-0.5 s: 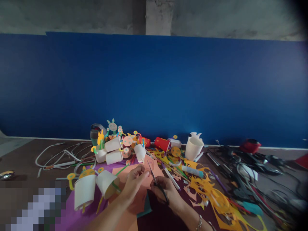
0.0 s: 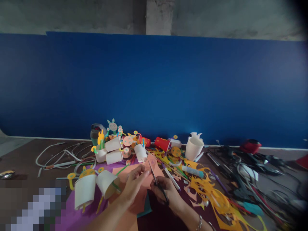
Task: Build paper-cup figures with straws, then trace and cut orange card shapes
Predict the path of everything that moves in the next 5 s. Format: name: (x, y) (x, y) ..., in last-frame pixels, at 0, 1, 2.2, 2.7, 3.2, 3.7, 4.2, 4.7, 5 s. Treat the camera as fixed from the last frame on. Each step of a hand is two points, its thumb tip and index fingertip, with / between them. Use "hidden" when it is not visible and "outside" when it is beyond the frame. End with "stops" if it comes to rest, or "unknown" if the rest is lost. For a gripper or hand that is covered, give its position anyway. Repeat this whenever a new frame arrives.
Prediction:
black-handled scissors: (155, 180) (156, 180) (155, 180) (155, 180) (155, 181) (155, 181) (155, 182) (163, 173) (170, 168)
small orange card piece: hidden (152, 171) (153, 173) (153, 173) (152, 173) (152, 173) (152, 173) (152, 175) (157, 177)
right hand: (150, 186)/(153, 187) (149, 186)/(152, 186) (148, 187)/(151, 185) (149, 187)/(152, 187) (149, 187)/(153, 187) (149, 187)/(153, 187) (148, 188)/(154, 189) (156, 176)/(160, 180) (163, 169)/(167, 178)

